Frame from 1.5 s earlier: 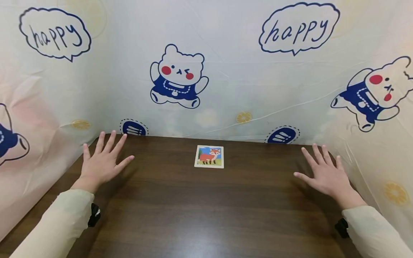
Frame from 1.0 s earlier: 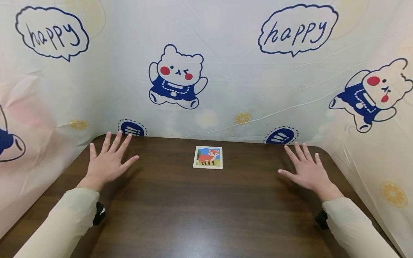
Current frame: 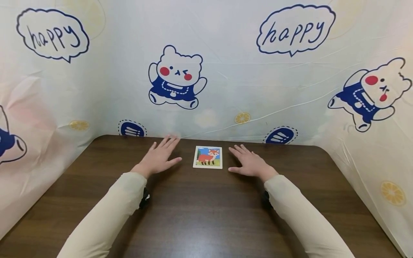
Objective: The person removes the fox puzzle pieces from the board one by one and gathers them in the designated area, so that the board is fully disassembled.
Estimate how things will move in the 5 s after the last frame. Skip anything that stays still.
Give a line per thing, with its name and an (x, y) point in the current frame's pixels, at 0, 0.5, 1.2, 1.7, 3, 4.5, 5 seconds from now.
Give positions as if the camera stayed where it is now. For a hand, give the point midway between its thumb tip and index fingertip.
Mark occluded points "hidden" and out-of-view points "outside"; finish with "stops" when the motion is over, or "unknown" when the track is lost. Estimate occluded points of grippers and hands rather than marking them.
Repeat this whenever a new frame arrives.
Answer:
fox puzzle board: (208, 158) (208, 158) (208, 160) (209, 162) (210, 175) (210, 195) (210, 200)
blue and green puzzle piece: (201, 151) (201, 151) (201, 154) (202, 156) (201, 168) (201, 185) (200, 190)
blue puzzle piece with orange tab: (208, 151) (208, 151) (209, 154) (209, 156) (210, 168) (210, 185) (209, 190)
fox ear puzzle piece: (216, 152) (216, 152) (216, 155) (217, 156) (218, 168) (219, 185) (219, 191)
orange and green puzzle piece: (201, 157) (201, 157) (201, 160) (202, 162) (201, 175) (201, 194) (200, 200)
orange and blue puzzle piece: (208, 158) (208, 158) (208, 160) (209, 162) (210, 175) (210, 194) (210, 200)
left hand: (174, 148) (188, 155) unknown

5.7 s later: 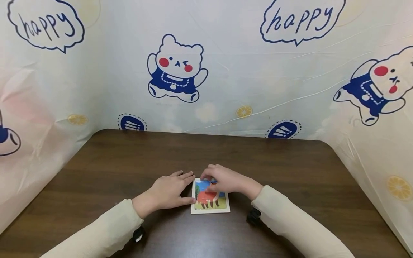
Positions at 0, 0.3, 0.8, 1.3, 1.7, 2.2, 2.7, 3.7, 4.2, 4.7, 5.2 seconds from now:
blue and green puzzle piece: (200, 186) (200, 186) (201, 185) (201, 185) (201, 183) (207, 182) (222, 177) (237, 174) stops
right hand: (197, 187) (193, 187) (193, 188) (193, 185) (192, 182) (199, 178) (214, 172) (229, 170) (232, 167) (223, 169) (206, 179)

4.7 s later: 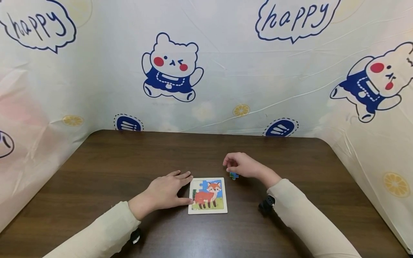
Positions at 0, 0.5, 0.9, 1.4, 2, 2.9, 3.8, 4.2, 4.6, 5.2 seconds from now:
blue puzzle piece with orange tab: (207, 185) (207, 185) (207, 185) (206, 185) (206, 184) (209, 182) (228, 177) (238, 175) (245, 174) (248, 173)
right hand: (220, 169) (203, 179) (197, 185) (197, 187) (196, 185) (200, 183) (220, 176) (230, 174) (238, 172) (241, 171)

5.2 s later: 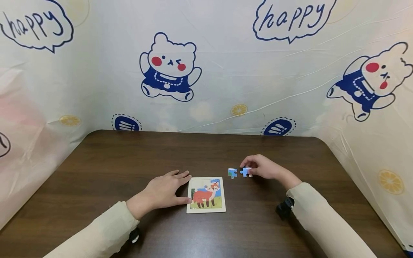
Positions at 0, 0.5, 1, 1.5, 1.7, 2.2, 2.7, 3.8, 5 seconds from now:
fox ear puzzle piece: (216, 184) (216, 184) (216, 184) (216, 184) (216, 184) (215, 183) (215, 183) (214, 183) (241, 173)
right hand: (239, 170) (241, 169) (236, 169) (214, 177) (209, 181) (205, 189) (206, 190) (204, 181) (233, 171)

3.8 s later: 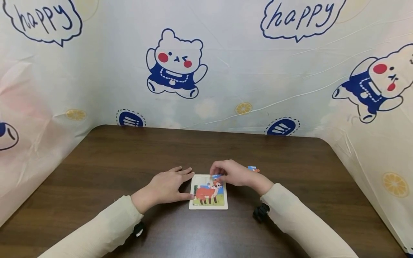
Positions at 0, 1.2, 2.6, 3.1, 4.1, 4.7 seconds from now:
fox ear puzzle piece: (217, 181) (244, 172) (268, 171) (268, 172) hidden (268, 172)
right hand: (208, 178) (236, 169) (261, 168) (261, 167) (219, 171) (199, 181)

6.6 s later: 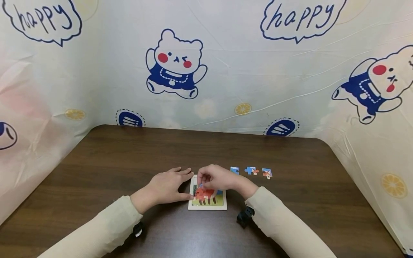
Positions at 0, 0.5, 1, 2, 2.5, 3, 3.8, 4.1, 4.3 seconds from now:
orange and green puzzle piece: (199, 191) (207, 188) (216, 186) (238, 184) (239, 185) (238, 186) hidden hidden hidden
right hand: (195, 187) (202, 184) (212, 182) (235, 181) (236, 181) (225, 180) (204, 187) stops

